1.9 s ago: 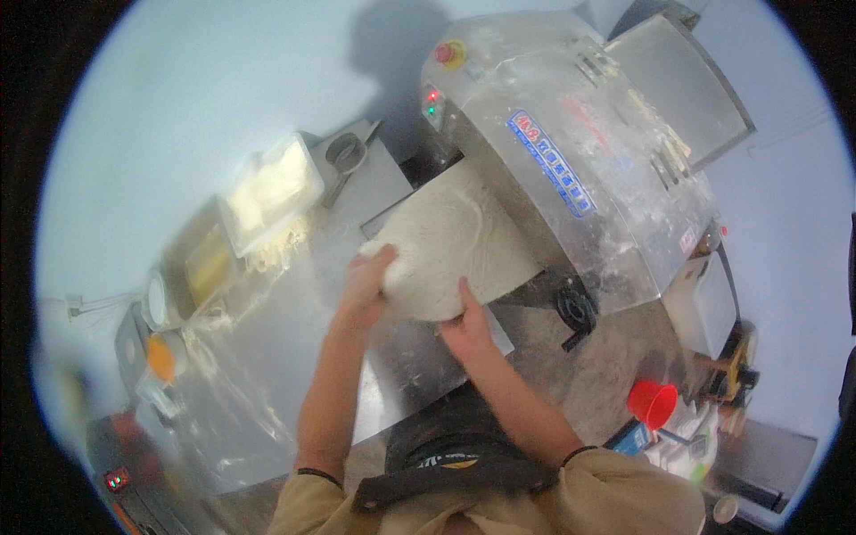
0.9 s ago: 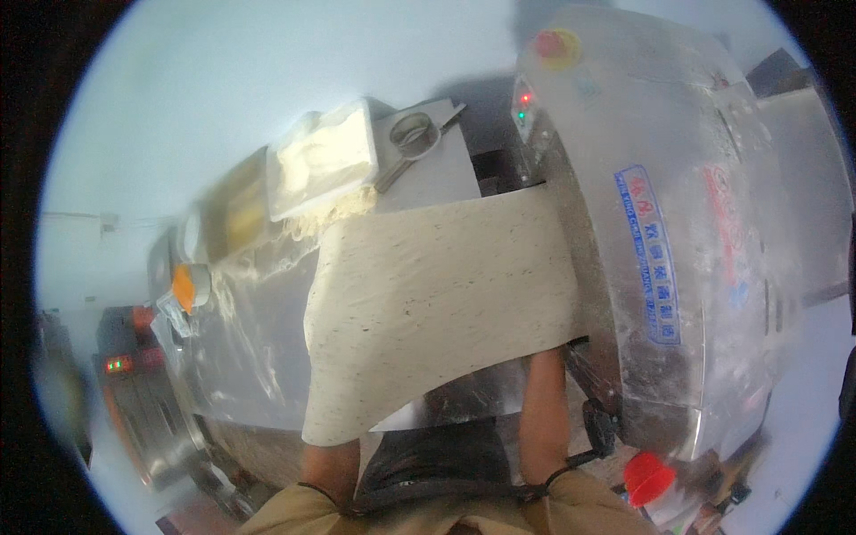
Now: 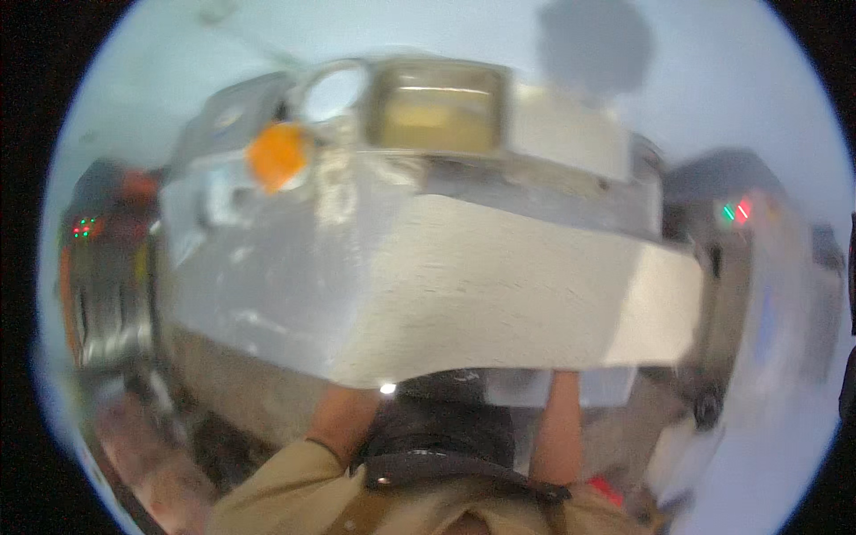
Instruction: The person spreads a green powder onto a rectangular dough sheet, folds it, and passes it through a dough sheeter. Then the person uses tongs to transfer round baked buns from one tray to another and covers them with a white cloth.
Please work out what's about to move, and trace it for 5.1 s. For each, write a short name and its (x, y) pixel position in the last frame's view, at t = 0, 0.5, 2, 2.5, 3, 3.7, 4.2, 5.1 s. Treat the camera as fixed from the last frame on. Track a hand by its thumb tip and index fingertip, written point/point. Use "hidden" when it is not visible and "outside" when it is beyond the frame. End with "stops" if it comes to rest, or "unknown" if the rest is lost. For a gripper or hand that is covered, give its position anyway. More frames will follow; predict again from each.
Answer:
speckled dough sheet: (508, 292) (426, 289) (398, 278) (359, 273) (370, 269) (418, 278) (414, 285) (361, 280)
left hand: (387, 287)/(371, 268) (239, 281)/(226, 272) (256, 266)/(243, 256) (289, 325)/(262, 306) (291, 322)/(264, 302) (300, 313)/(267, 298) (398, 316)/(390, 290) (349, 311)/(359, 302)
right hand: (586, 310)/(574, 298) (427, 313)/(414, 300) (608, 261)/(620, 233) (321, 277)/(339, 261) (332, 297)/(344, 300) (570, 323)/(576, 328) (524, 300)/(537, 296) (439, 260)/(448, 224)

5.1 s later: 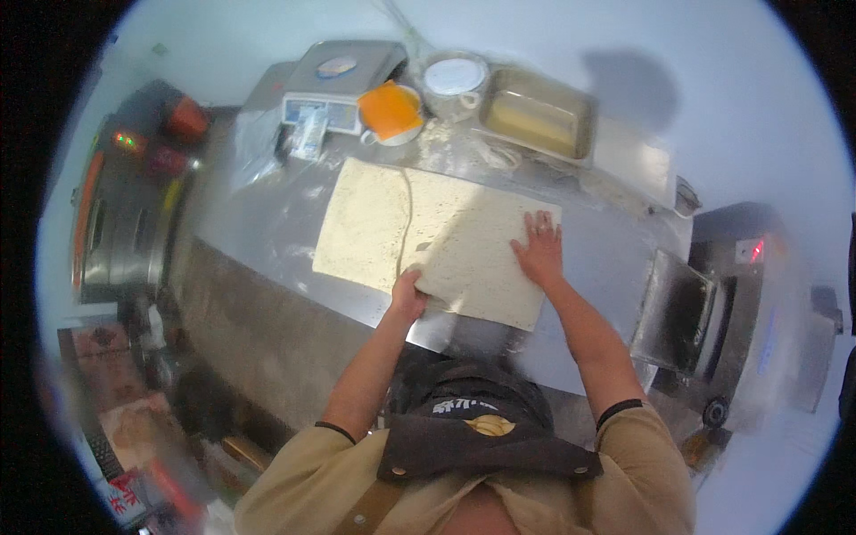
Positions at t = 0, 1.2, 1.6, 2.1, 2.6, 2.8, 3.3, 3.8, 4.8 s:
speckled dough sheet: (439, 241) (440, 245) (445, 253) (478, 242) (483, 253) (482, 249) (490, 255) (486, 253) (495, 252)
left hand: (417, 268)/(425, 264) (373, 245)/(337, 221) (355, 255)/(347, 253) (474, 294)/(462, 275) (450, 246)/(426, 227) (462, 240)/(433, 221) (475, 264)/(445, 229) (464, 287)/(430, 256) (477, 313)/(475, 273)
right hand: (516, 239)/(530, 211) (371, 203)/(358, 184) (368, 203)/(355, 195) (500, 204)/(491, 200) (524, 253)/(538, 246) (519, 243)/(535, 242) (539, 265)/(560, 260) (517, 304)/(536, 297) (518, 305)/(521, 302)

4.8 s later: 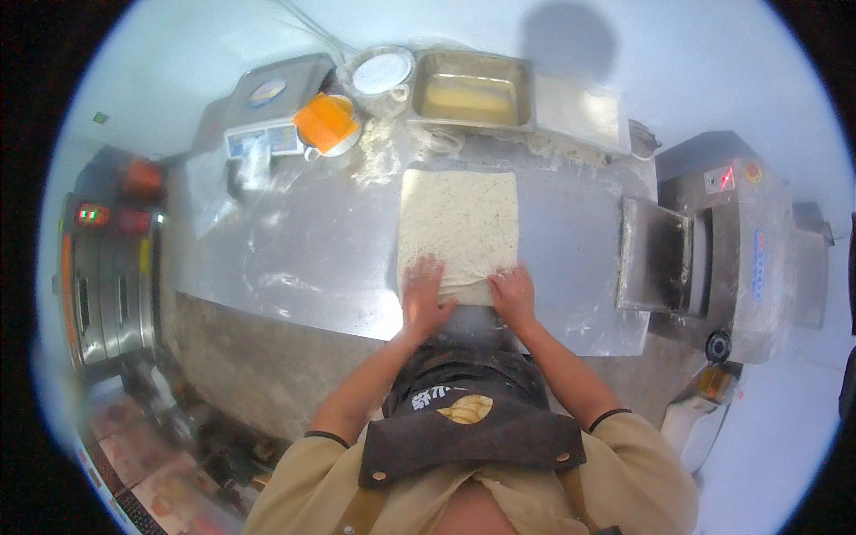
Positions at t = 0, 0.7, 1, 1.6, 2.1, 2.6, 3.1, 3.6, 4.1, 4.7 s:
small torn dough piece: hidden hidden hidden (493, 193) (490, 181) (496, 157) (458, 166) (435, 169) (418, 206) (395, 257)
left hand: (453, 299)/(441, 261) (432, 272)/(435, 266) (446, 256)/(440, 234) (486, 196)/(486, 187) (481, 184)/(482, 173) (479, 172)/(478, 165) (449, 171)/(453, 166) (438, 175)/(441, 172) (433, 176)/(427, 171) (408, 264)/(409, 258)
right hand: (491, 282)/(493, 278) (499, 258)/(495, 247) (501, 216)/(501, 215) (506, 212)/(503, 194) (505, 184)/(503, 175) (510, 156)/(508, 149) (476, 172)/(477, 168) (463, 186)/(459, 179) (458, 212)/(458, 202) (396, 288)/(398, 286)

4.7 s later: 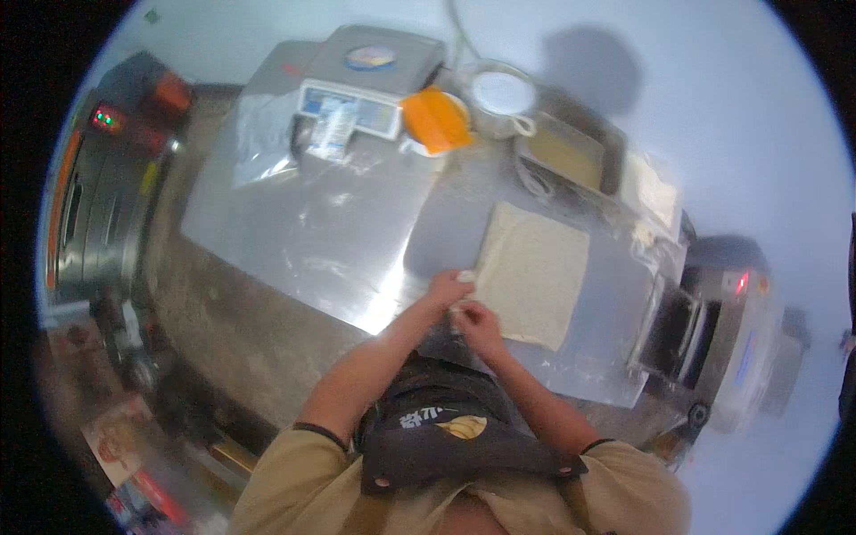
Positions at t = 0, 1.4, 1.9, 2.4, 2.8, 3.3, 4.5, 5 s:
white and green bun tray: (230, 489) (230, 489) (230, 489) (230, 489) (228, 480) (226, 469) (196, 469) (184, 492)
left hand: (473, 287)/(472, 280) (285, 408)/(292, 401) (310, 449)/(311, 445) (298, 465)/(298, 461) (319, 448)/(315, 442) (280, 453)/(281, 446) (213, 427)/(218, 422) (237, 457)/(239, 443)
right hand: (463, 310)/(462, 308) (342, 284)/(352, 275) (223, 421)/(221, 419) (225, 457)/(229, 451) (235, 459)/(242, 452) (229, 440)/(233, 439) (175, 413)/(177, 409) (197, 451)/(189, 448)

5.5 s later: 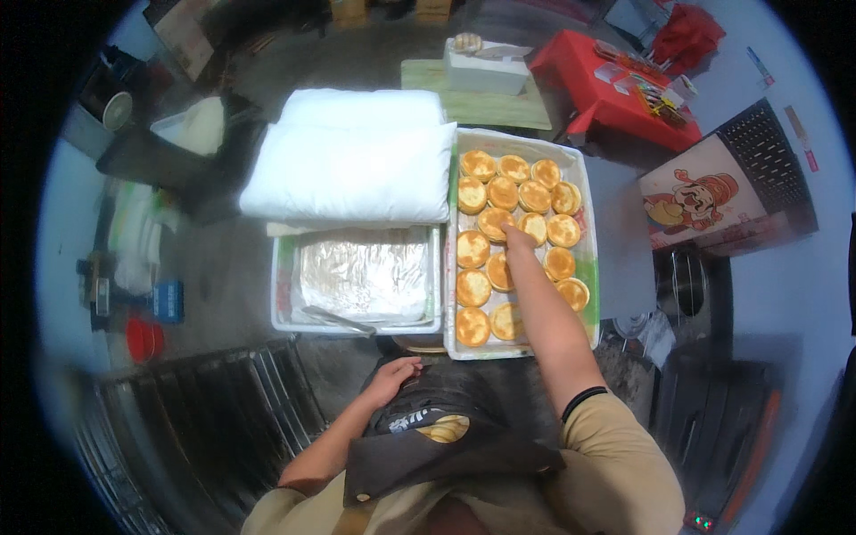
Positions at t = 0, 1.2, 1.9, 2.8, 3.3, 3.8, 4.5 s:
metal tongs: (340, 320) (308, 345) (402, 308) (440, 248) (455, 215) (441, 218) (457, 305)
folded white quilt: (352, 158) (352, 158) (352, 158) (352, 158) (352, 158) (352, 158) (301, 177)
stack of golden round buns: (471, 195) (471, 195) (471, 195) (441, 206) (450, 175) (442, 181) (433, 262)
left hand: (410, 364)/(420, 359) (341, 368)/(341, 351) (429, 383)/(447, 371) (379, 345)/(380, 327) (362, 339)/(353, 333) (357, 342)/(350, 342) (353, 226)/(351, 213)
right hand: (503, 225)/(514, 234) (454, 298)/(455, 293) (419, 313)/(400, 328) (432, 243)/(431, 256) (448, 211)/(446, 223) (437, 209)/(432, 222) (445, 310)/(440, 310)

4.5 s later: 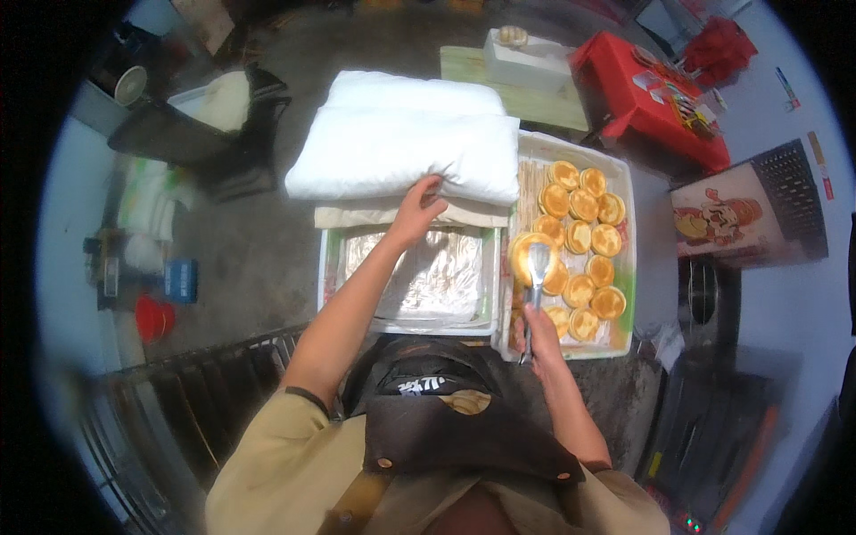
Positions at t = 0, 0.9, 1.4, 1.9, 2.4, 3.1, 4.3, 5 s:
metal tongs: (534, 297) (467, 261) (507, 299) (566, 263) (556, 245) (552, 253) (558, 304) (571, 274)
beige cloth cover: (408, 214) (385, 190) (389, 224) stops
stack of golden round buns: (534, 258) (465, 239) (483, 245) (472, 242) stops
stack of golden round buns: (548, 230) (548, 230) (548, 230) (548, 230) (548, 230) (546, 210) (414, 249) (419, 241)
left hand: (443, 197)/(440, 181) (427, 160)/(443, 159) (475, 231)/(475, 234) (428, 245)/(426, 241) (528, 244)/(530, 226) (545, 205)/(526, 205) (401, 246)/(415, 238) (408, 241)/(422, 247)
right hand: (527, 303)/(518, 300) (461, 281)/(485, 275) (499, 317)/(510, 324) (568, 269)/(578, 296) (563, 255)/(561, 270) (552, 262)/(547, 281) (567, 301)/(540, 314) (576, 273)/(565, 286)

